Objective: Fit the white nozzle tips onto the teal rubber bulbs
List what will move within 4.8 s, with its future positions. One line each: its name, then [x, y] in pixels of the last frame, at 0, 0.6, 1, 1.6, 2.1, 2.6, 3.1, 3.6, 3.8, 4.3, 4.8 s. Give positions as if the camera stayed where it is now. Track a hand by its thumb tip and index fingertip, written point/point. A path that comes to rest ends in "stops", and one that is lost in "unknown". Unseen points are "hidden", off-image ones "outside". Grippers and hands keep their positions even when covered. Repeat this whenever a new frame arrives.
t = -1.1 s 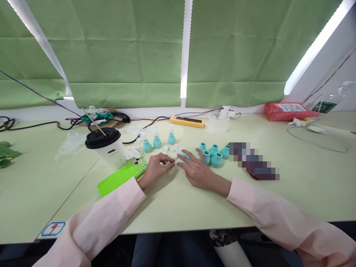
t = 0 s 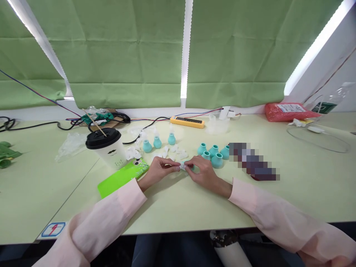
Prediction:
clear plastic nozzle base: [182, 167] [182, 167] [182, 167] [182, 167] [182, 167] [180, 164] [175, 161] [175, 158] [175, 159] [175, 159] [174, 165]
left hand: [180, 168]/[182, 165] [179, 168]/[183, 166] [178, 169]/[182, 167] [178, 171]/[183, 166] [180, 172]/[186, 162] [178, 167]/[184, 158] [176, 165]/[177, 157] [175, 158]/[180, 155] [175, 158]/[180, 157] [177, 163]/[176, 156] [179, 167]/[177, 164]
right hand: [187, 166]/[184, 167] [185, 167]/[184, 168] [186, 167]/[185, 168] [186, 166]/[184, 168] [186, 167]/[184, 169] [186, 169]/[182, 161] [188, 168]/[186, 160] [188, 173]/[185, 164] [187, 173]/[184, 163] [186, 172]/[185, 163] [188, 173]/[187, 164]

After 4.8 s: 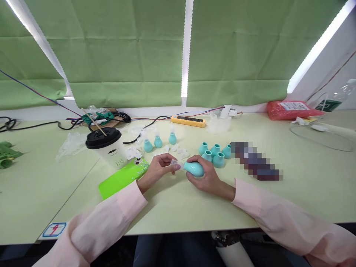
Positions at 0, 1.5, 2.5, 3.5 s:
teal rubber bulb: [195, 169] [190, 177] [198, 164] [199, 171]
clear plastic nozzle base: [175, 165] [178, 177] [185, 161] [185, 168]
right hand: [189, 173]/[188, 164] [183, 183]/[182, 175] [188, 166]/[188, 160] [189, 174]/[188, 166]

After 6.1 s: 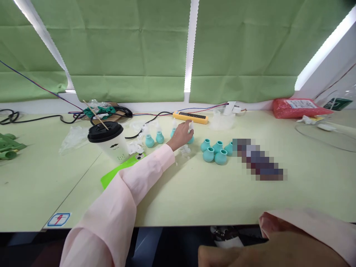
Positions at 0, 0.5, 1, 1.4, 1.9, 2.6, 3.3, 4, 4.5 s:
clear plastic nozzle base: hidden [186, 151] [184, 149] [180, 158] [184, 164] [187, 166] [190, 171] [193, 161] [191, 165]
left hand: [191, 130]/[192, 122] [186, 138]/[188, 135] [183, 153]/[185, 150] [183, 155]/[185, 146] [184, 164]/[185, 154] [188, 170]/[189, 157] [190, 172]/[190, 152] [169, 151]/[170, 146] [168, 158]/[168, 158]

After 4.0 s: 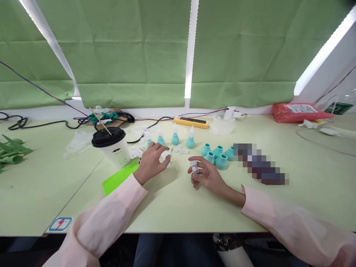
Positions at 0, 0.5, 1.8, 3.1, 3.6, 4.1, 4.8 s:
teal rubber bulb: [210, 158] [210, 158] [210, 158] [210, 158] [209, 159] [203, 160] [182, 168]
clear plastic nozzle base: [194, 166] [192, 170] [192, 169] [213, 146] [213, 151] [207, 158] [195, 169]
white nozzle tip: [165, 155] [168, 156] [184, 165] [180, 168] [179, 168] [175, 163] [170, 162]
left hand: [170, 156]/[171, 150] [170, 162]/[169, 162] [181, 165]/[183, 160] [180, 170]/[183, 165] [180, 169]/[182, 166] [178, 163]/[178, 169] [181, 160]/[176, 163]
right hand: [193, 176]/[189, 161] [191, 176]/[183, 162] [192, 172]/[188, 166] [210, 153]/[210, 141] [218, 153]/[208, 153] [205, 161]/[199, 159] [196, 171]/[188, 160]

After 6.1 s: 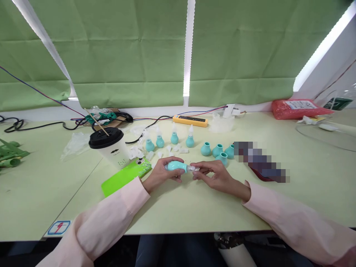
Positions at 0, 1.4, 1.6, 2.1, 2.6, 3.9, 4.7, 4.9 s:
teal rubber bulb: [176, 167] [194, 166] [201, 173] [203, 173] [201, 174] [195, 158] stops
clear plastic nozzle base: [192, 168] [205, 155] [197, 161] [192, 169] [190, 168] [198, 152] [197, 149] [197, 149]
white nozzle tip: hidden [170, 166] [180, 166] [183, 166] [185, 166] [199, 148] [197, 144] [197, 144]
left hand: [185, 171]/[185, 163] [174, 160]/[174, 158] [179, 161]/[178, 156] [183, 169]/[184, 162] [182, 166]/[184, 165] [168, 160]/[167, 158] [175, 165]/[181, 156] [177, 169]/[182, 164]
right hand: [196, 175]/[189, 167] [201, 157]/[199, 157] [196, 165]/[196, 163] [194, 174]/[191, 165] [191, 173]/[189, 165] [198, 159]/[196, 146] [199, 162]/[203, 147] [218, 147]/[219, 139]

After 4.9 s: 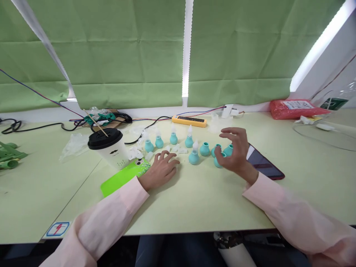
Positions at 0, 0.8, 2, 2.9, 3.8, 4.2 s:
teal bulb with white nozzle: [174, 139] [174, 139] [177, 135] [174, 129] stops
clear plastic nozzle base: [183, 151] [183, 151] [184, 150] [190, 168] [192, 169] [193, 167]
left hand: [177, 169]/[181, 164] [170, 160]/[171, 159] [183, 151]/[185, 150] [186, 167]/[187, 165] [188, 171]/[194, 168] [191, 172]/[195, 167]
right hand: [216, 147]/[217, 139] [212, 155]/[216, 150] [200, 167]/[203, 164] [192, 174]/[189, 167] [192, 174]/[192, 170] [192, 170]/[193, 169]

